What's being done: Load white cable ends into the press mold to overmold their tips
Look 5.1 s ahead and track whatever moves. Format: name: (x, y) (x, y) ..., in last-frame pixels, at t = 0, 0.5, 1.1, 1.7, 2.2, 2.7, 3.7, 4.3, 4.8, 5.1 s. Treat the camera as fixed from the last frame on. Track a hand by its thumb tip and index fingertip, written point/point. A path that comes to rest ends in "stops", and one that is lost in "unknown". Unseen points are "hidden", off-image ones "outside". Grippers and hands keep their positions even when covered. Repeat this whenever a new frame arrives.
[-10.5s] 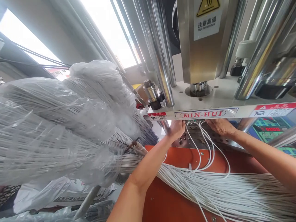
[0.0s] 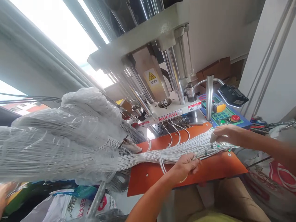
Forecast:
small bunch of white cables with green tips: (185, 170) (188, 172) (184, 169) (177, 169) (176, 167) (181, 169) (181, 170) (181, 169) stops
long metal cable jig bar: (197, 125) (197, 125) (197, 125) (197, 125) (191, 123) (201, 142) stops
left hand: (200, 160)/(200, 167) (207, 158)/(205, 164) (201, 151)/(199, 156) (190, 146)/(188, 150) (187, 149)/(187, 151) (203, 157)/(203, 162) (203, 155)/(203, 159) (196, 152)/(195, 153) (199, 149)/(198, 149) (202, 152)/(201, 152)
right hand: (215, 138)/(215, 142) (209, 141)/(199, 135) (194, 151)/(187, 137) (189, 137)/(182, 131) (195, 128)/(191, 126) (210, 153)/(202, 143) (209, 155)/(202, 142) (204, 157)/(204, 147) (204, 156)/(204, 146) (204, 157)/(204, 150)

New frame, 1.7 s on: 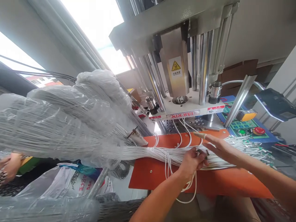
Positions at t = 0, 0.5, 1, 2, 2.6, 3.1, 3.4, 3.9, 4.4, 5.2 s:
small bunch of white cables with green tips: (189, 175) (187, 171) (192, 176) (192, 176) (192, 175) (193, 172) (194, 174) (195, 175) (195, 174) (193, 172)
long metal cable jig bar: (211, 129) (206, 127) (216, 150) (213, 147) stops
left hand: (208, 153)/(203, 156) (202, 155)/(201, 157) (221, 168)/(220, 174) (221, 166)/(218, 170) (213, 160)/(210, 162) (216, 158)/(213, 157) (219, 162)/(217, 162) (214, 161)/(214, 163) (215, 163)/(220, 163) (209, 150)/(209, 147)
right hand: (205, 142)/(197, 134) (210, 133)/(205, 130) (227, 165)/(218, 151) (226, 167)/(217, 151) (219, 167)/(218, 156) (219, 167)/(219, 155) (218, 167)/(218, 159) (218, 168)/(218, 158) (218, 167)/(218, 158) (219, 167)/(218, 153)

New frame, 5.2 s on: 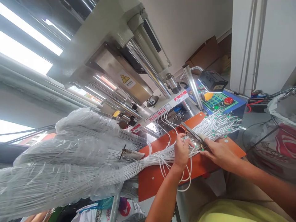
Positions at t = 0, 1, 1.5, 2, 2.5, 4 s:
left hand: (188, 139)/(188, 136) (203, 149)/(201, 147) (192, 146)/(196, 145) (195, 148)/(198, 149) (195, 148)/(198, 148) (190, 140)/(192, 139)

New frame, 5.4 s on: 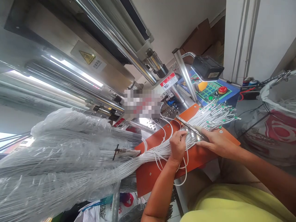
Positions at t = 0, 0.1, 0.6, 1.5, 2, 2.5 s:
left hand: (186, 134)/(187, 134) (186, 134)/(187, 133) (181, 133)/(180, 128) (170, 135)/(170, 131) (180, 131)/(183, 131) (179, 130)/(183, 130)

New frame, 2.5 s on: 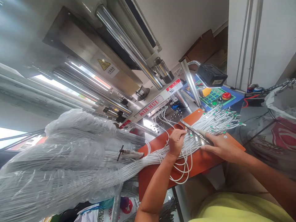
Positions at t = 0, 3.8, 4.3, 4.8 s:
small bunch of white cables: (166, 121) (166, 124) (170, 131) (149, 142)
small bunch of white cables with green tips: (183, 160) (180, 153) stops
long metal cable jig bar: (196, 133) (209, 121) stops
left hand: (184, 133)/(187, 133) (160, 113)/(164, 120) (168, 128)/(172, 134) (119, 139)/(120, 142)

